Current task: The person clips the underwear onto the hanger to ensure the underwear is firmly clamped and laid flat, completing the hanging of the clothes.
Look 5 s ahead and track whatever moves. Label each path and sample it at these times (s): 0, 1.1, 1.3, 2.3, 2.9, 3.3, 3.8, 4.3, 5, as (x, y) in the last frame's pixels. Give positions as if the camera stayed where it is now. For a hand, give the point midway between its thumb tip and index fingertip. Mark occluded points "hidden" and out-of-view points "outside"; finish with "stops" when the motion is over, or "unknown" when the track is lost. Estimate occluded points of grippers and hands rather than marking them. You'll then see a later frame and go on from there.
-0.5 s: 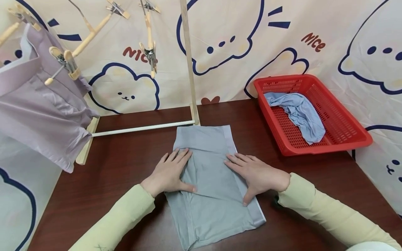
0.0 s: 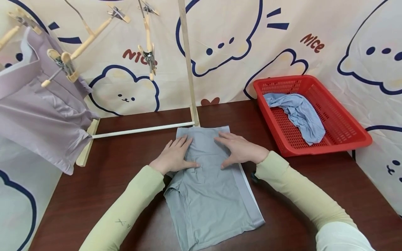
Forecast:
wooden clip hanger: (92, 37) (92, 37) (92, 37) (92, 37) (92, 37) (92, 37) (91, 33) (86, 27) (76, 35)
left hand: (191, 150) (180, 136) (174, 130) (153, 118) (114, 57) (61, 0) (78, 45) (73, 41) (66, 48)
right hand: (214, 152) (205, 116) (200, 99) (180, 57) stops

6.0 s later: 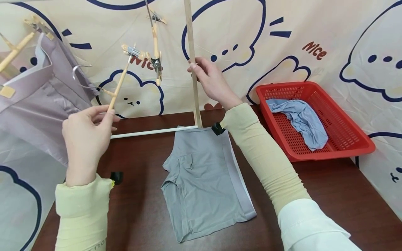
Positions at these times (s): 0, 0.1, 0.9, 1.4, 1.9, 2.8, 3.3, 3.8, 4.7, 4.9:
wooden clip hanger: (115, 96) (119, 99) (139, 111) (160, 123) (173, 131) (186, 146) (196, 143) (220, 149) (233, 159) (233, 161)
left hand: (107, 106) (111, 109) (134, 122) (153, 134) (166, 146) (164, 150) (184, 169) (183, 174) unknown
right hand: (186, 64) (186, 64) (193, 92) (174, 117) (164, 135) (176, 143) (188, 142) (212, 150) (225, 158) (225, 157)

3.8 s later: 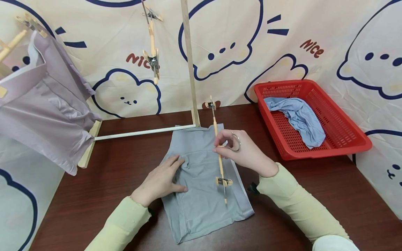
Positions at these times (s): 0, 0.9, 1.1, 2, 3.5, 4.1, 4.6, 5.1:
wooden clip hanger: (218, 148) (231, 158) (232, 160) (237, 158) stops
right hand: (210, 149) (223, 157) (224, 156) (244, 151) (233, 130) (231, 131) (229, 129) (227, 129)

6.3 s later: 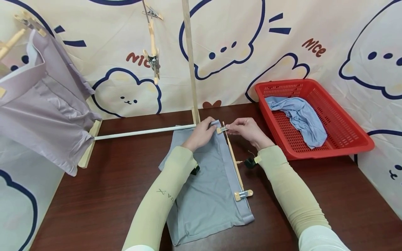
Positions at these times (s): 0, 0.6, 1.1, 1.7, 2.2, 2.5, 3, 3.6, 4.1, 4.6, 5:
gray boxer briefs: (204, 181) (204, 181) (204, 180) (203, 179) (194, 160) (193, 160) (194, 162) (194, 158) stops
wooden clip hanger: (235, 162) (235, 162) (236, 161) (238, 159) (233, 149) stops
left hand: (212, 124) (211, 126) (196, 136) (172, 135) (166, 115) (170, 117) (180, 130) (208, 163) (226, 188) (229, 198) (228, 195)
right hand: (224, 127) (223, 127) (226, 125) (228, 126) (224, 115) (222, 117) (226, 120) (231, 132) (241, 169) stops

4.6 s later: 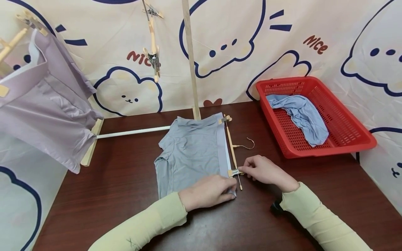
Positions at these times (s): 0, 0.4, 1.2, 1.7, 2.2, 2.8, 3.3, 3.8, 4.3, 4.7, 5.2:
left hand: (229, 196) (229, 193) (224, 196) (220, 183) (218, 174) (218, 176) (212, 181) (215, 173) (218, 171) (217, 168) (215, 171)

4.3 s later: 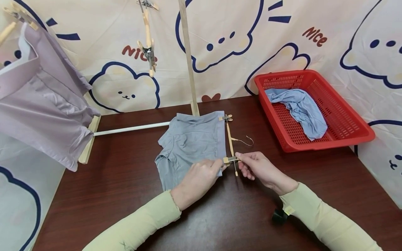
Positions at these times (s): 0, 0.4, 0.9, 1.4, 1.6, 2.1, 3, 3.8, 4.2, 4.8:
gray boxer briefs: (192, 149) (193, 148) (194, 149) (195, 149) (193, 145) (192, 147) (192, 148) (188, 152) (191, 164) (184, 159)
wooden clip hanger: (230, 139) (230, 139) (228, 139) (228, 139) (228, 139) (227, 140) (225, 134) (212, 129) (199, 126) (180, 124)
left hand: (217, 167) (216, 164) (215, 167) (222, 171) (222, 158) (231, 137) (224, 136) (211, 127) (198, 125) (177, 128)
right hand: (234, 162) (234, 161) (232, 163) (231, 160) (232, 161) (229, 164) (222, 171) (221, 165) (223, 146) (222, 116)

